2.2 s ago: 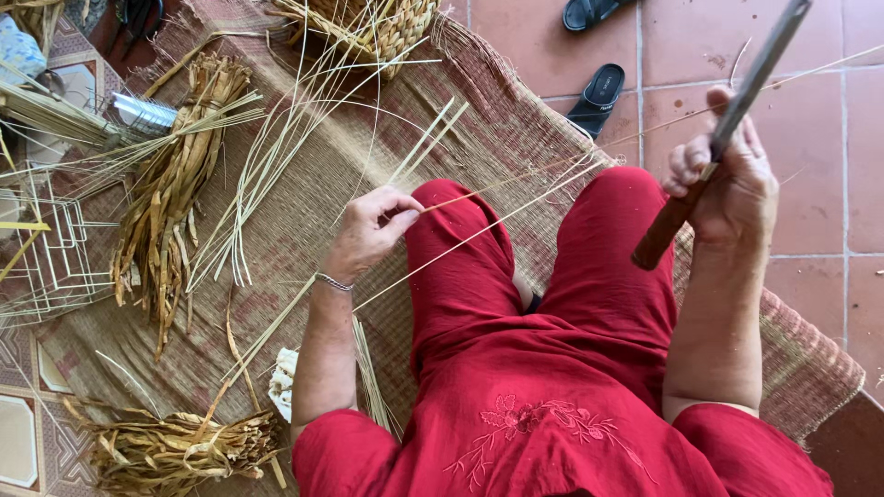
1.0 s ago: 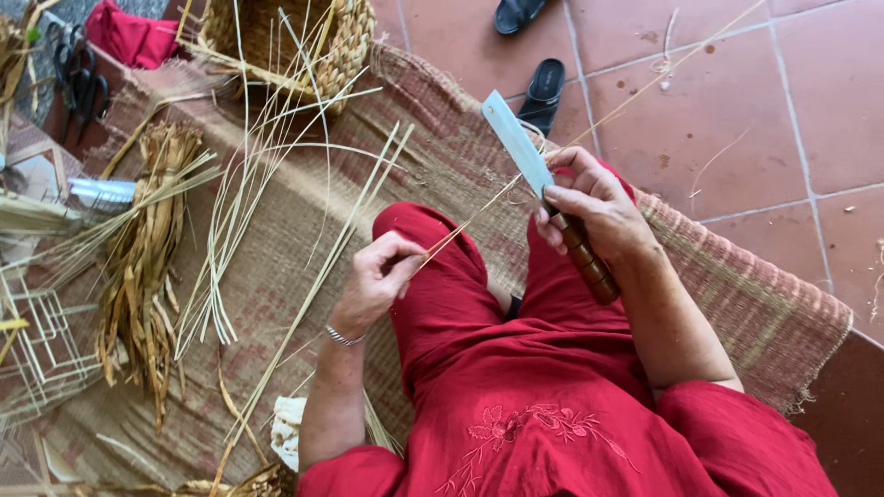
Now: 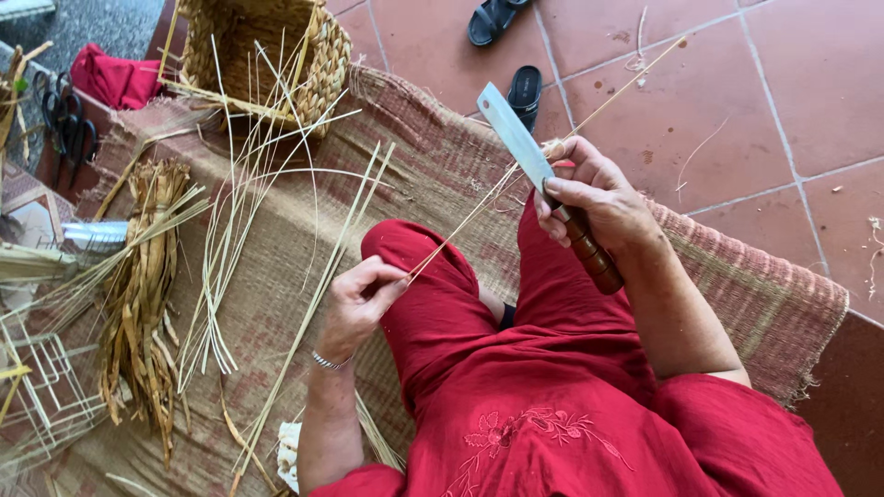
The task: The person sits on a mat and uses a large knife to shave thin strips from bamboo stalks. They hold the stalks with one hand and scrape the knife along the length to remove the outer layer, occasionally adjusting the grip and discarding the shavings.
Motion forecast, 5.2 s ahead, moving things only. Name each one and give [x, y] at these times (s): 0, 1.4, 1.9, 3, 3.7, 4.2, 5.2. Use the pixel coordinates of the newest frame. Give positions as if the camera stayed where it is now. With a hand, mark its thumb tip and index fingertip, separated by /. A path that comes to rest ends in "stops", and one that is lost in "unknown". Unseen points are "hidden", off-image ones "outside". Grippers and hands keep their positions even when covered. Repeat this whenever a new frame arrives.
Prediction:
large knife with wooden handle: [548, 188] [476, 243] [501, 219] [677, 110] [517, 210] [464, 232] [499, 227]
long thin bamboo strip: [463, 224] [490, 178] [491, 180] hidden [51, 324] [443, 177] [504, 174]
left hand: [405, 283]/[405, 281] [437, 237]/[439, 228] [437, 253]/[435, 250] [291, 310]/[296, 312] outside [376, 224]/[382, 224] [452, 234]/[452, 225]
right hand: [552, 180]/[546, 157] [472, 235]/[459, 215] [500, 215]/[495, 201] [684, 80]/[670, 74] [524, 205]/[484, 181] [462, 227]/[436, 188] [500, 221]/[481, 186]

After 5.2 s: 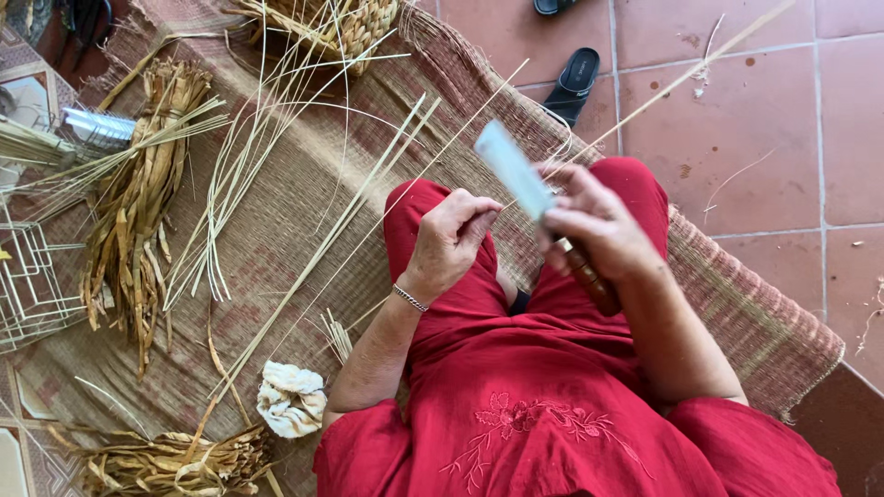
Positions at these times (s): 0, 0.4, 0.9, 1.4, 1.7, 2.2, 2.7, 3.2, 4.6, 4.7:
large knife with wooden handle: [547, 218] [537, 229] [584, 191] [582, 200] [623, 179] [698, 140] [747, 110] [805, 108] [583, 185] [586, 182]
long thin bamboo strip: [566, 163] [582, 174] [562, 188] [563, 196] [573, 200] [546, 226] [530, 219] hidden [526, 218] [530, 216]
left hand: [495, 216]/[497, 206] [498, 230]/[497, 222] [460, 247]/[457, 245] [457, 244]/[454, 244] [420, 263]/[416, 264] [392, 275]/[389, 273] [383, 269]/[381, 267] [370, 239]/[376, 235] [448, 269]/[451, 267] [443, 270]/[445, 271]
right hand: [551, 212]/[536, 171] [541, 220]/[530, 203] [592, 184]/[587, 171] [589, 189]/[587, 176] [632, 169]/[626, 147] [704, 131]/[709, 121] [758, 101]/[760, 88] [810, 91]/[806, 78] [591, 175]/[591, 158] [591, 176]/[590, 160]

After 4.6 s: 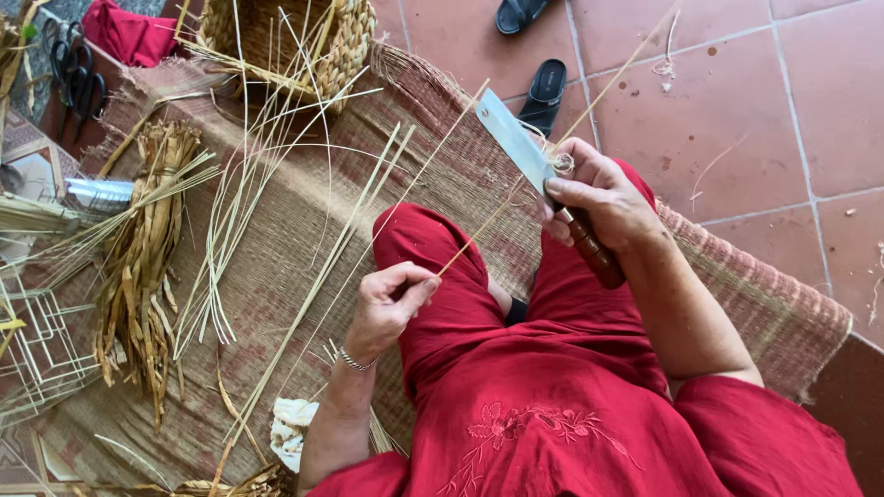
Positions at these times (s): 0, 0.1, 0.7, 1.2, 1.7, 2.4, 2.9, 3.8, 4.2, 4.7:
large knife with wooden handle: [550, 189] [552, 187] [595, 156] [695, 97] [592, 130] [571, 169] [565, 177] [552, 202] [561, 209] [572, 210]
long thin bamboo strip: [483, 228] [484, 226] [468, 253] [384, 282] [178, 235] [243, 231] stops
thin curved bamboo strip: [326, 138] [326, 138] [326, 138] [326, 138] [326, 138] [344, 126] [285, 119] [471, 153] [443, 160] [411, 180]
left hand: [433, 284]/[436, 281] [429, 285]/[431, 286] [392, 320]/[396, 320] [335, 328]/[339, 323] [211, 283]/[212, 278] [347, 163]/[337, 161] [281, 164]/[287, 160] [437, 159]/[438, 152] [372, 176]/[391, 159] [364, 190]/[379, 175]
right hand: [555, 179]/[553, 163] [555, 180]/[553, 165] [603, 146]/[600, 133] [700, 76]/[695, 64] [596, 106]/[582, 106] [561, 145]/[558, 146] [556, 155]/[554, 149] [560, 193]/[543, 146] [561, 188]/[554, 150] [591, 181]/[555, 153]

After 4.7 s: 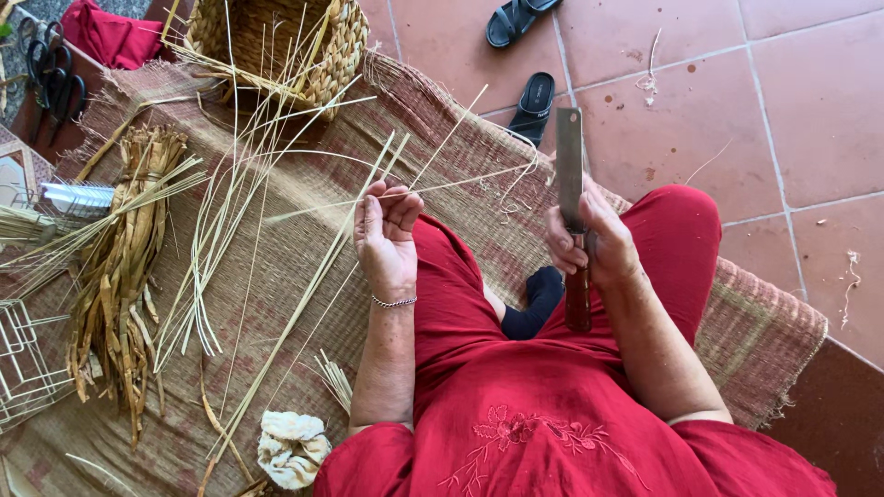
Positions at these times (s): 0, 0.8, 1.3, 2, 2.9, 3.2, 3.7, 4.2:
large knife with wooden handle: [573, 221] [528, 211] [528, 197] [531, 223] [531, 249] [534, 259] [535, 253] [526, 245]
thin curved bamboo strip: [414, 191] [489, 208] [489, 210] [386, 275] [396, 267] [399, 263] [396, 259] [391, 255]
left hand: [365, 200]/[380, 185] [456, 241]/[474, 246] [458, 229]/[472, 238] [438, 275]/[449, 281] [486, 218]/[485, 211] [485, 215]/[482, 211] [484, 217]/[483, 214] [485, 202]/[489, 196]
right hand: [592, 193]/[556, 167] [524, 151]/[524, 131] [524, 166]/[522, 155] [530, 198]/[510, 179] [530, 214]/[501, 213] [516, 228]/[501, 208] [515, 230]/[497, 207] [508, 204]/[501, 201]

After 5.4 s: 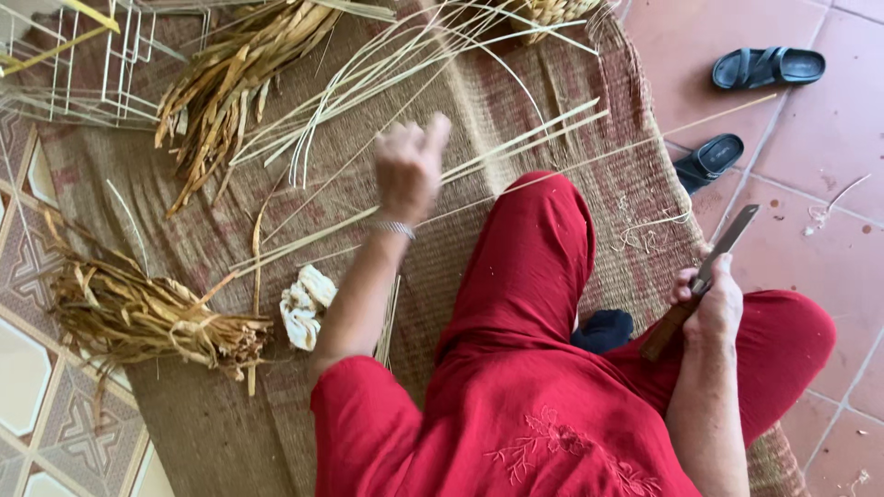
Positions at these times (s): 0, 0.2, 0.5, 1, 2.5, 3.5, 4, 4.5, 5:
large knife with wooden handle: [702, 279] [697, 285] [668, 281] [676, 282] [782, 338] [709, 351] [688, 348] [735, 357] [680, 351]
long thin bamboo strip: [376, 135] [376, 135] [376, 135] [381, 106] hidden hidden hidden hidden hidden
long thin bamboo strip: [518, 188] [518, 188] [518, 188] [518, 188] [701, 229] [747, 298] [769, 331] [743, 334] [754, 337]
left hand: [444, 128]/[439, 131] [395, 54]/[383, 16] [470, 139]/[458, 118] [370, 128]/[374, 123] [641, 208]/[643, 207] [634, 266]/[641, 262] [626, 308]/[636, 308] [532, 279]/[540, 281] [614, 312]/[618, 308]
right hand: [730, 255]/[703, 249] [725, 257]/[704, 256] [704, 248]/[668, 256] [703, 245]/[684, 246] [846, 336]/[809, 285] [731, 344]/[739, 298] [698, 343]/[696, 312] [748, 355]/[752, 333] [689, 344]/[688, 322]

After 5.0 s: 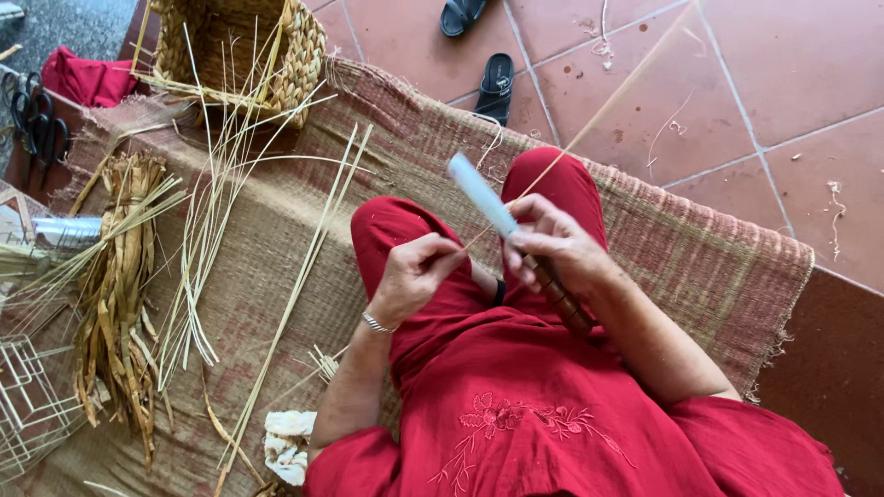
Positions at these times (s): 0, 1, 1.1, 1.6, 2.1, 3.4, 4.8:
large knife with wooden handle: [519, 242] [650, 133] [630, 144] [479, 216] [506, 194] [497, 206] [594, 115]
long thin bamboo strip: [518, 199] hidden hidden [417, 187] [391, 269] [470, 203] [257, 228]
left hand: [461, 258]/[462, 252] [231, 216]/[227, 217] [182, 219]/[173, 220] [392, 201]/[395, 197] [426, 256]/[430, 249] [421, 257]/[419, 251] [239, 297]/[237, 294]
right hand: [516, 232]/[507, 216] [661, 120]/[645, 100] [639, 136]/[617, 110] [482, 210]/[457, 172] [504, 187]/[494, 151] [495, 203]/[488, 184] [598, 100]/[583, 85]

